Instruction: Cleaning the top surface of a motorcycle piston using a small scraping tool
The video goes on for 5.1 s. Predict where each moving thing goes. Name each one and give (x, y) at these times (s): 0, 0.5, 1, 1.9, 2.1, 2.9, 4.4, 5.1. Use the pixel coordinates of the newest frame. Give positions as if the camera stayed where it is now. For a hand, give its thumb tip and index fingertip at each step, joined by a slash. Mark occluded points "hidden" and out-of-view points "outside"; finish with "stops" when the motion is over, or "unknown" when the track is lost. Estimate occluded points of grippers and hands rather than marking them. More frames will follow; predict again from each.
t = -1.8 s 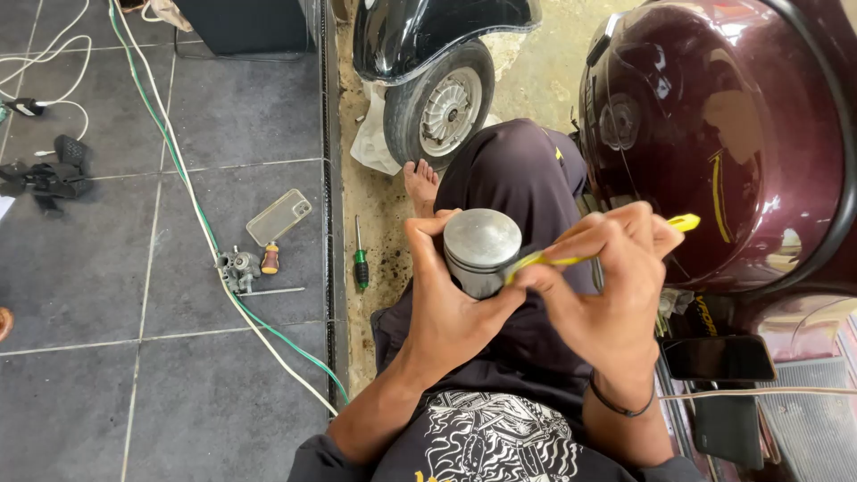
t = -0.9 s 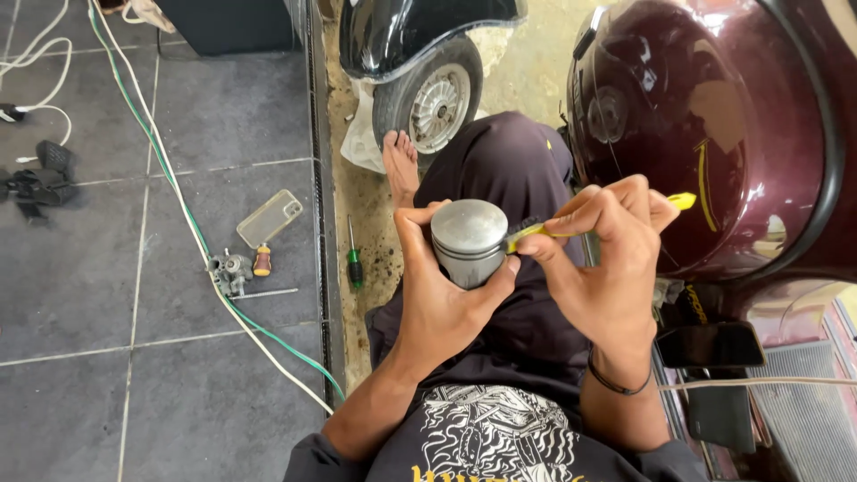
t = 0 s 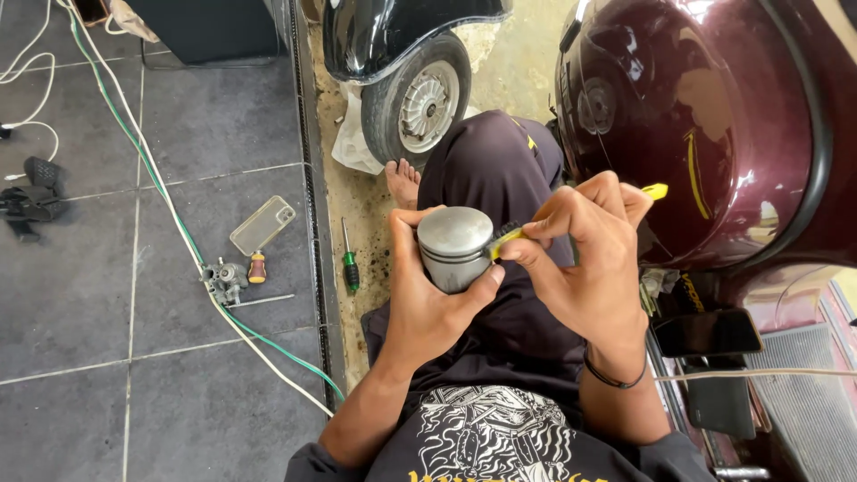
silver metal piston: (455, 246) (468, 256) (471, 255) (472, 264) (469, 263) (475, 251) (469, 246) (474, 254)
small yellow-handled brush: (578, 218) (576, 215) (580, 228) (597, 210) (597, 214) (596, 217) (585, 214) (577, 234)
left hand: (497, 268)/(443, 229) (492, 274)/(485, 220) (507, 278)/(495, 222) (493, 289)/(494, 244) (481, 283)/(492, 243) (488, 264)/(484, 231) (512, 274)/(482, 228) (510, 282)/(488, 235)
right hand: (501, 244)/(538, 242) (526, 226)/(540, 214) (496, 253)/(525, 249) (533, 218)/(562, 220) (549, 222)/(562, 213) (542, 220)/(565, 217) (513, 233)/(544, 233) (495, 262)/(530, 256)

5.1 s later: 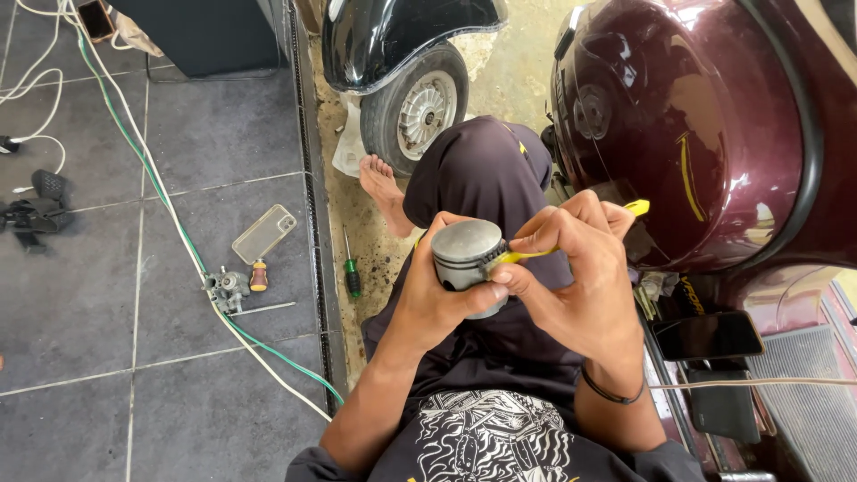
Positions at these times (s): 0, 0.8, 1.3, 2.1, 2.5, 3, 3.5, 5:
small yellow-handled brush: (568, 238) (576, 223) (565, 240) (568, 218) (577, 218) (581, 233) (579, 249) (596, 219)
left hand: (504, 286)/(483, 241) (495, 287)/(469, 245) (497, 301)/(470, 254) (495, 289)/(462, 247) (494, 290)/(463, 246) (502, 284)/(459, 240) (512, 284)/(456, 239) (495, 287)/(478, 247)
right hand: (489, 266)/(523, 260) (498, 246)/(537, 245) (488, 274)/(525, 271) (496, 254)/(528, 250) (494, 258)/(529, 247) (490, 271)/(529, 263) (473, 288)/(519, 281) (536, 228)/(556, 219)

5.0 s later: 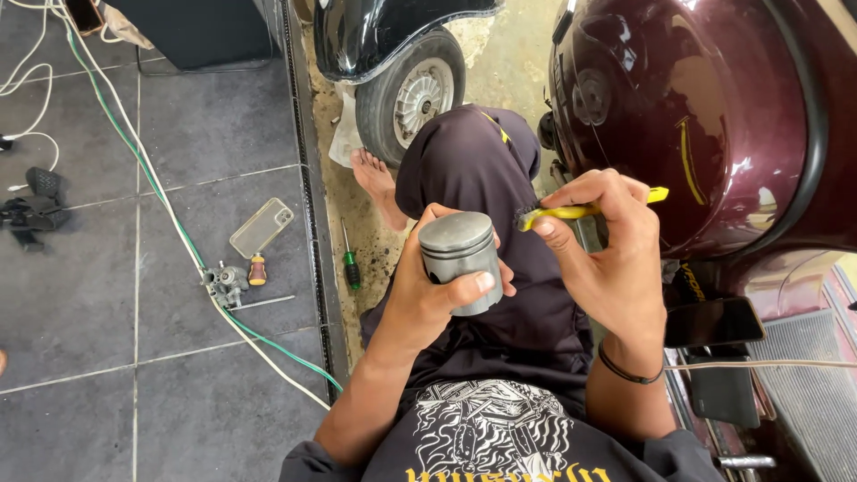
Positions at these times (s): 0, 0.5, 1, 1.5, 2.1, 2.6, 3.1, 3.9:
silver metal piston: (459, 258) (453, 238) (473, 236) (490, 206) (483, 216) (485, 213) stops
small yellow-handled brush: (593, 208) (585, 239) (589, 247) (568, 234) (563, 256) (570, 247) (570, 244) (586, 228)
left hand: (490, 278)/(473, 238) (494, 251)/(449, 203) (506, 242)/(480, 200) (527, 211)/(501, 170) (518, 217)/(491, 180) (527, 215)/(493, 182) stops
right hand: (532, 218)/(553, 208) (547, 232)/(553, 222) (521, 231)/(538, 236) (549, 228)/(541, 195) (533, 252)/(516, 225) (540, 245)/(523, 212) (535, 239)/(515, 215) (524, 211)/(535, 211)

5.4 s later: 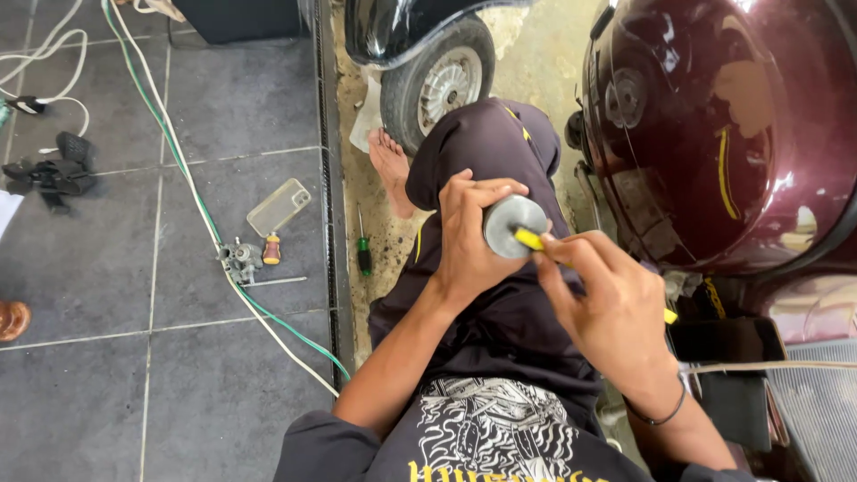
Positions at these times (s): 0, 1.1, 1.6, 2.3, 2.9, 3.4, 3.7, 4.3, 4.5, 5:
left hand: (549, 227)/(507, 197) (554, 230)/(529, 197) (553, 228)/(521, 198) (560, 231)/(522, 198) (554, 232)/(517, 201) (555, 246)/(516, 199) (552, 242)/(518, 198) (552, 235)/(521, 199) (549, 231)/(523, 197) (549, 228)/(522, 198)
right hand: (541, 253)/(550, 252) (558, 264)/(549, 261) (550, 272)/(541, 269) (563, 258)/(552, 252) (546, 271)/(537, 268) (546, 269)/(537, 267) (546, 269)/(536, 266) (546, 263)/(539, 262) (545, 265)/(539, 264) (555, 257)/(551, 259)

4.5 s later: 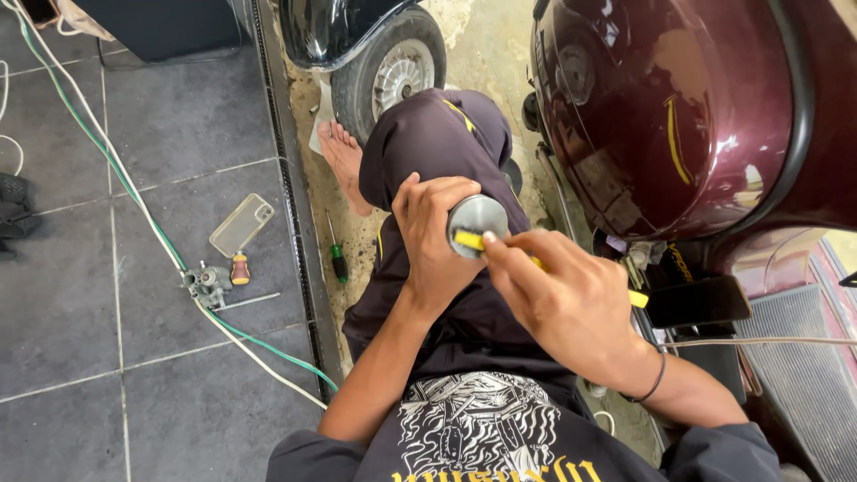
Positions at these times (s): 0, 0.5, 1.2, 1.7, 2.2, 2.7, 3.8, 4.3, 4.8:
silver metal piston: (477, 226) (476, 226) (438, 238) (315, 303) (322, 306) (328, 295) (480, 204) (454, 193) (461, 193)
small yellow-handled brush: (550, 268) (561, 262) (556, 224) hidden hidden hidden (575, 242) (544, 227) (541, 225)
left hand: (505, 221)/(476, 189) (506, 217)/(474, 190) (486, 224)/(450, 201) (339, 281)/(316, 289) (342, 288)/(314, 293) (350, 281)/(322, 281) (522, 185)/(483, 163) (486, 175)/(452, 158) (487, 173)/(456, 155)
right hand: (502, 256)/(496, 255) (513, 246)/(509, 248) (528, 220)/(534, 206) (543, 250)/(556, 234) (546, 254)/(539, 251) (544, 248)/(545, 243) (523, 224)/(524, 225) (499, 209)/(501, 205) (495, 212)/(493, 202)

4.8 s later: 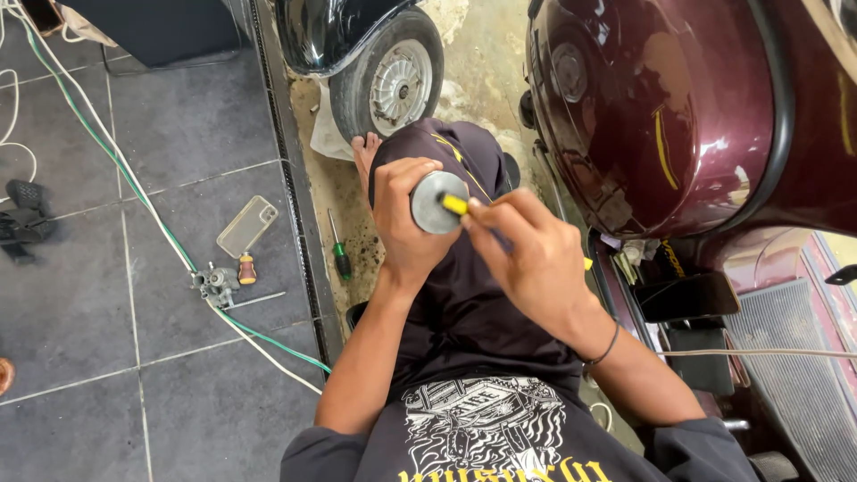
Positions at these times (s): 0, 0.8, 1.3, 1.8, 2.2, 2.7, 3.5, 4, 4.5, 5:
silver metal piston: (439, 202) (444, 209) (437, 212) (433, 216) (446, 219) (451, 214) (468, 228) (471, 226) (473, 217) (469, 228)
small yellow-handled brush: (516, 232) (510, 248) (510, 253) (518, 252) (533, 248) (531, 251) (555, 260) (559, 269) (565, 259) (575, 261)
left hand: (464, 182)/(433, 166) (481, 203)/(440, 169) (469, 184)/(433, 176) (464, 189)/(430, 181) (481, 194)/(443, 182) (485, 191)/(447, 177) (513, 223)/(467, 188) (508, 224)/(468, 188) (505, 209)/(469, 177) (508, 224)/(463, 186)
right hand: (472, 219)/(470, 210) (462, 241)/(463, 243) (467, 243)/(466, 239) (474, 244)/(472, 244) (484, 237)/(484, 236) (483, 241)/(483, 243) (498, 252)/(500, 250) (497, 261)/(506, 252) (506, 249)/(515, 238) (512, 253)/(522, 240)

